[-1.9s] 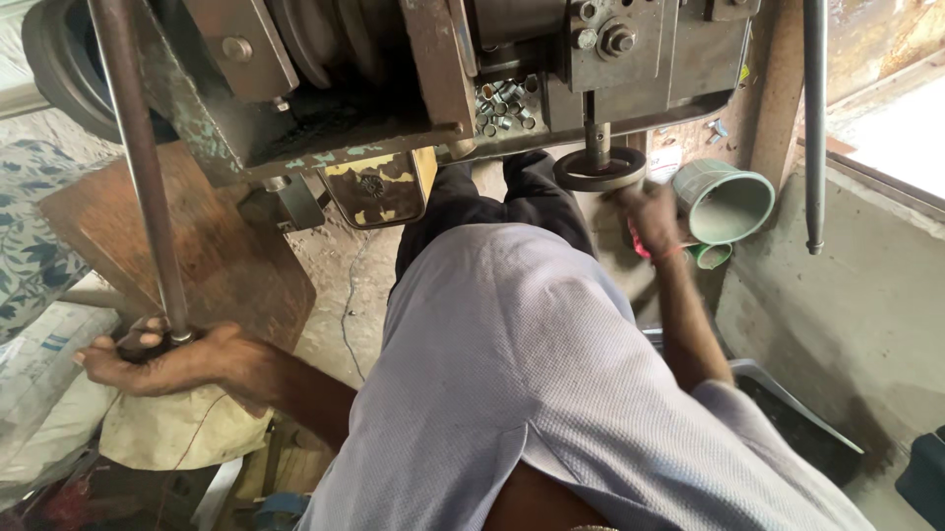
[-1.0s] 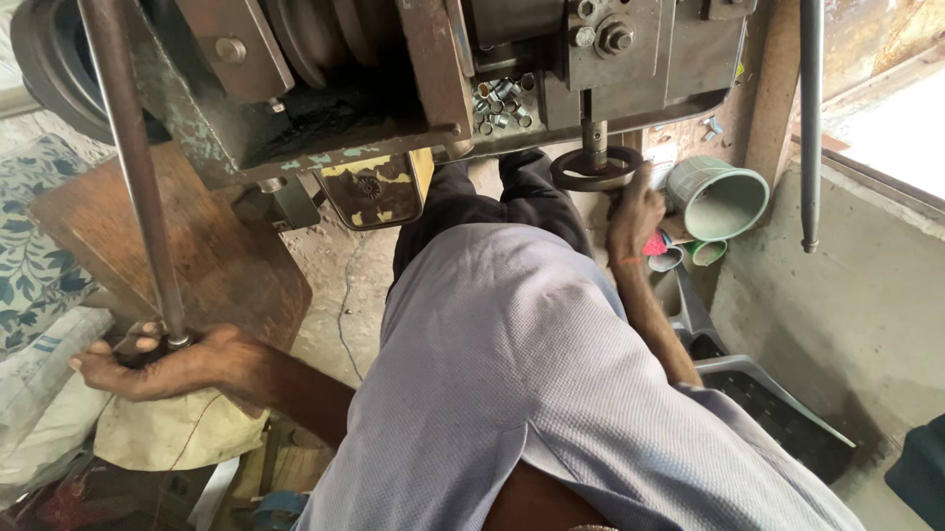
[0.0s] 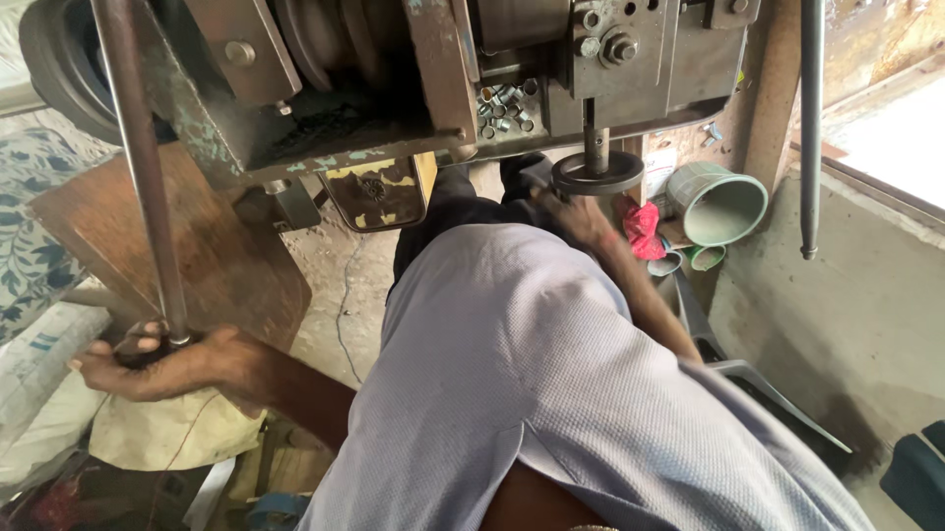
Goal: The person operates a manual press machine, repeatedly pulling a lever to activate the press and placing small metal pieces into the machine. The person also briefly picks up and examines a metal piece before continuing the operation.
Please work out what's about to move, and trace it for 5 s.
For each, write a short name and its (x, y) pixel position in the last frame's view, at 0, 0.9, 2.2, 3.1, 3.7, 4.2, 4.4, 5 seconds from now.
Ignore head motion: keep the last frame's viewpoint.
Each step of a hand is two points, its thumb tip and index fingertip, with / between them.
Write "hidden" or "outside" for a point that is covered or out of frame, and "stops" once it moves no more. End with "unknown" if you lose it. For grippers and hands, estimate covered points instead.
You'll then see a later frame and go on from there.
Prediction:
long steel lever with black knob: (145, 178) (150, 182) (154, 183) (172, 184) (162, 174) (157, 166) stops
left hand: (80, 371)/(105, 346) (88, 372)/(110, 349) (87, 367)/(109, 345) (127, 375)/(101, 348) (121, 369)/(95, 345) (94, 362)/(111, 343) (89, 360)/(113, 346) (98, 364)/(113, 346)
right hand: (555, 194)/(560, 194) (667, 176)/(616, 191) (582, 206)/(578, 207) (665, 166)/(620, 183) (601, 202)/(598, 196) (562, 192)/(564, 195) (613, 182)/(605, 177) (663, 164)/(616, 187)

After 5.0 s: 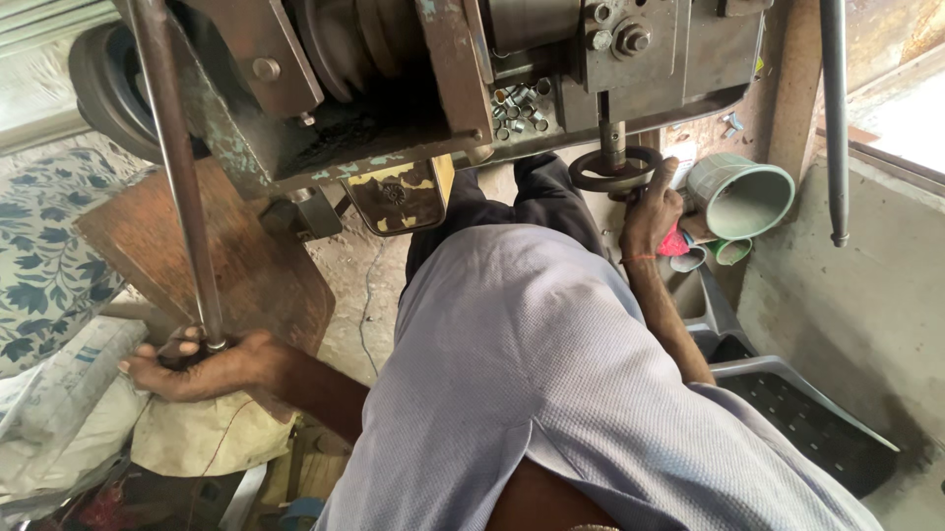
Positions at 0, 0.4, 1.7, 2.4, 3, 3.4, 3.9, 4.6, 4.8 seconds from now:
right hand: (676, 162)/(628, 186) (627, 177)/(618, 198) (572, 193)/(577, 188) (673, 166)/(629, 196) (605, 206)/(598, 208) (578, 186)/(583, 181) (591, 191)/(583, 207) (615, 177)/(604, 196) (582, 176)/(587, 180)

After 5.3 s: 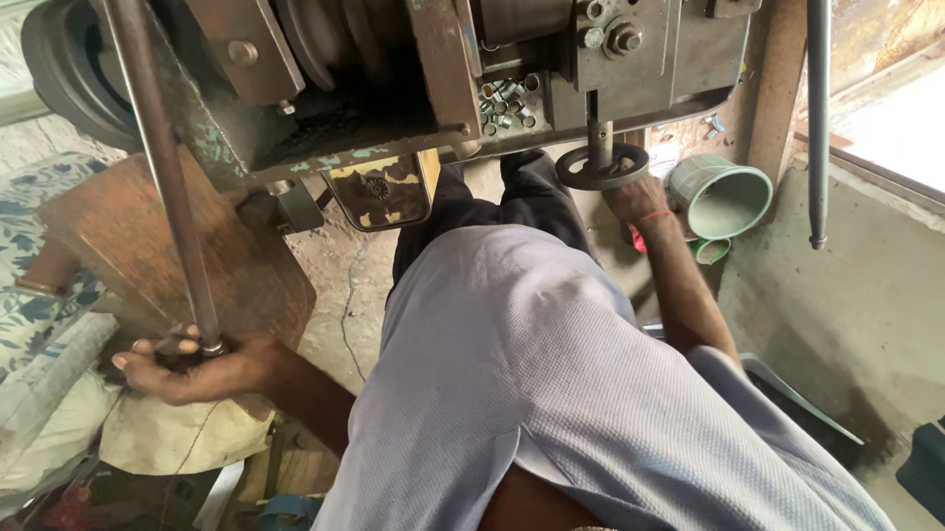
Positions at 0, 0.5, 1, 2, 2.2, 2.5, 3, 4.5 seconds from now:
long steel lever with black knob: (170, 186) (155, 182) (150, 182) (166, 187) (163, 183) stops
left hand: (126, 377)/(112, 349) (95, 373)/(112, 350) (96, 372)/(115, 351) (126, 377)/(117, 351) (116, 375)/(119, 348) (95, 369)/(108, 350) stops
right hand: (587, 167)/(587, 169) (600, 176)/(598, 168) (666, 162)/(616, 172) (570, 177)/(573, 175) (581, 173)/(583, 167) (614, 188)/(607, 180) (654, 164)/(613, 175) (601, 196)/(591, 188)

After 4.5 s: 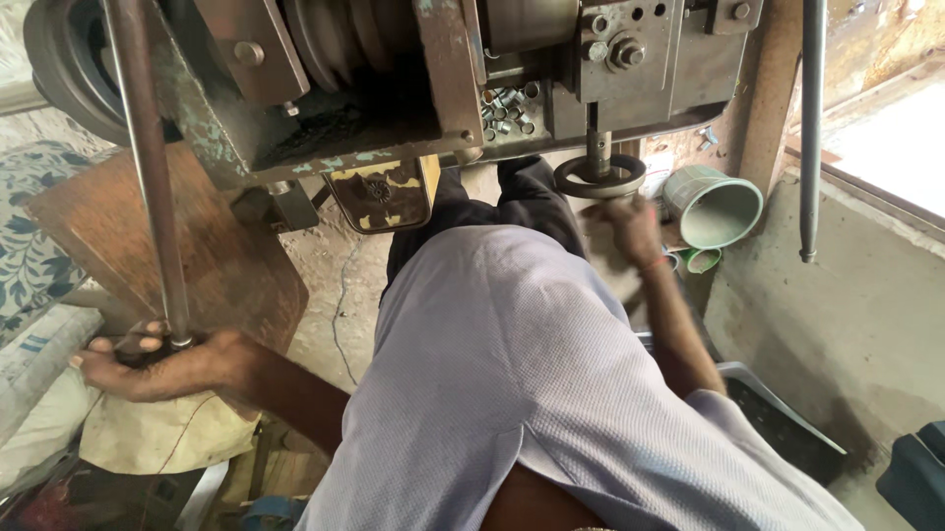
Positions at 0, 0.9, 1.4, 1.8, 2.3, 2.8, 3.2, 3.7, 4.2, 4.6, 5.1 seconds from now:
right hand: (597, 203)/(587, 194) (655, 170)/(612, 193) (620, 191)/(618, 193) (592, 180)/(587, 171) (579, 180)/(577, 184) (652, 172)/(607, 196) (608, 182)/(591, 195) (576, 207)/(573, 207) (576, 208)/(568, 199) (577, 195)/(570, 212) (669, 169)/(620, 189)

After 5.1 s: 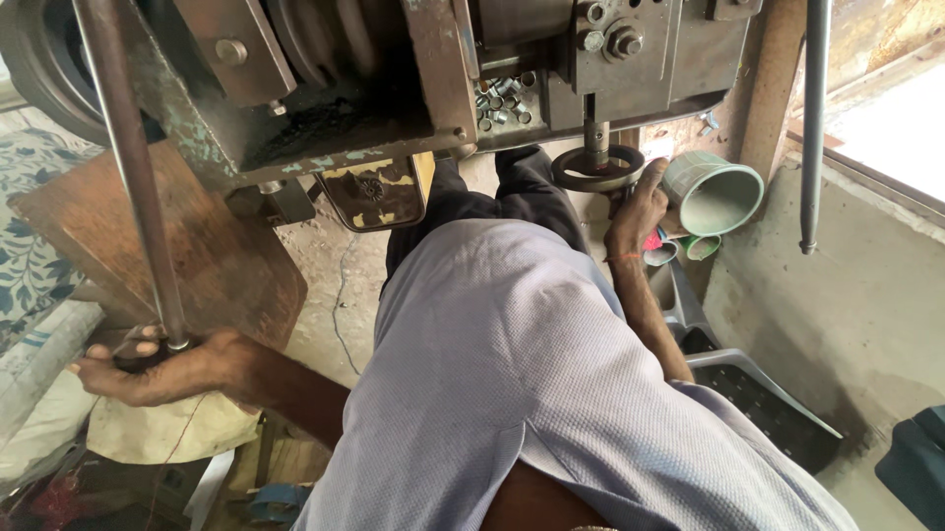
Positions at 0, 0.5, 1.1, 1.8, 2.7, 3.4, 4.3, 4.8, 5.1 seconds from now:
right hand: (667, 162)/(617, 184) (598, 177)/(597, 173) (567, 178)/(568, 173) (629, 173)/(596, 192) (614, 180)/(604, 178) (568, 196)/(570, 181) (663, 160)/(615, 187) (594, 172)/(593, 178) (562, 191)/(564, 195)

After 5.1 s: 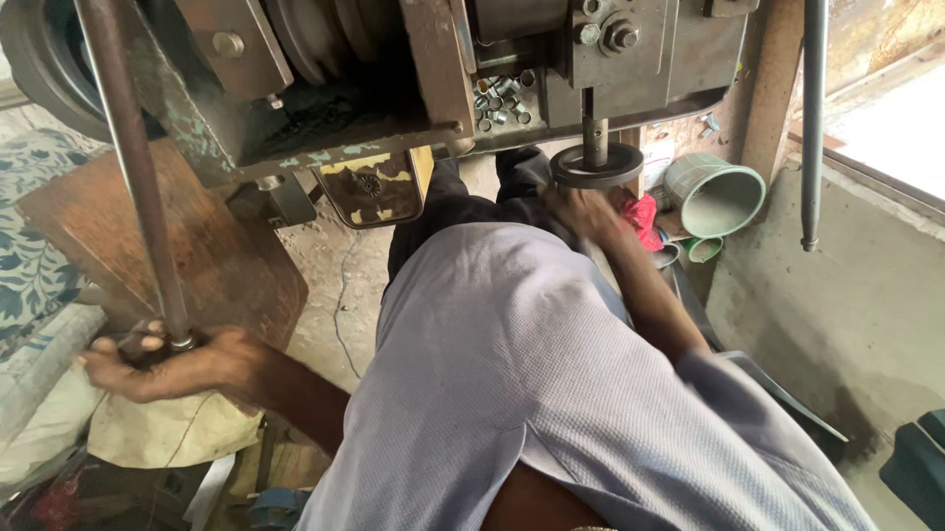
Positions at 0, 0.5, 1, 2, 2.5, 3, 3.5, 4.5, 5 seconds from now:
left hand: (95, 369)/(106, 343) (78, 369)/(101, 349) stops
right hand: (565, 189)/(567, 194) (598, 193)/(591, 187) (640, 164)/(601, 176) (593, 195)/(586, 208) (565, 191)/(562, 189) (609, 175)/(588, 196) (655, 163)/(615, 190) (567, 178)/(575, 179) (578, 188)/(571, 204)

